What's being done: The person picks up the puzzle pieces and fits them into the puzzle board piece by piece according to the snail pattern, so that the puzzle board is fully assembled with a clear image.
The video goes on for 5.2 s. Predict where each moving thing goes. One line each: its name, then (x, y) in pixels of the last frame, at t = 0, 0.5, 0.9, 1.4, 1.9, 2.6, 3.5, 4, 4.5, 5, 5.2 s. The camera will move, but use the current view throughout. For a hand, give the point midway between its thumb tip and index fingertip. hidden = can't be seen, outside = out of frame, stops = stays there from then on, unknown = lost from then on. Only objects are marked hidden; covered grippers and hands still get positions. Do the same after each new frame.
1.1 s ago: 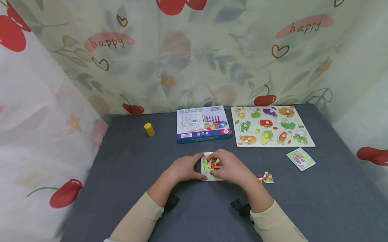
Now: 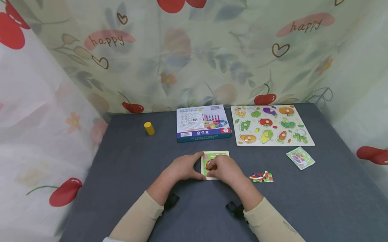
red and purple snail shell puzzle piece: (256, 177) (256, 177) (256, 177) (256, 177) (256, 177) (256, 177) (256, 175) (255, 169) (252, 160) (240, 156) (233, 156)
right hand: (206, 170) (208, 165) (213, 160) (223, 156) (245, 157) (257, 171) (254, 175) (254, 168) (252, 162) (240, 157) (234, 157)

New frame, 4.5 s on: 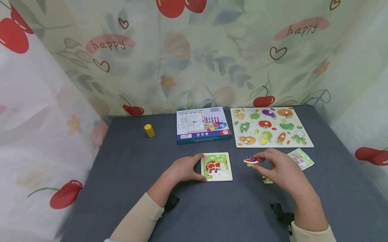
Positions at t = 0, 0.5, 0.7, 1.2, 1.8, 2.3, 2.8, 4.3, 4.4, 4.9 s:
red and purple snail shell puzzle piece: (251, 161) (239, 156) (233, 157) (221, 163) (215, 170) (216, 173) stops
right hand: (252, 163) (240, 158) (233, 158) (222, 163) (217, 170) (217, 172) (217, 175) (238, 163) (242, 163) (258, 169)

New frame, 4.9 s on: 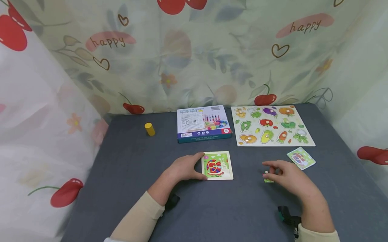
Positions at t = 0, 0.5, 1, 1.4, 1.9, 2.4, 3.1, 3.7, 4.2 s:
green and red corner puzzle piece: (268, 177) (268, 177) (269, 176) (269, 169) (255, 163) (238, 164) (226, 171) stops
right hand: (259, 168) (266, 176) (267, 175) (266, 170) (254, 163) (239, 163) (226, 169) (226, 171) (224, 169)

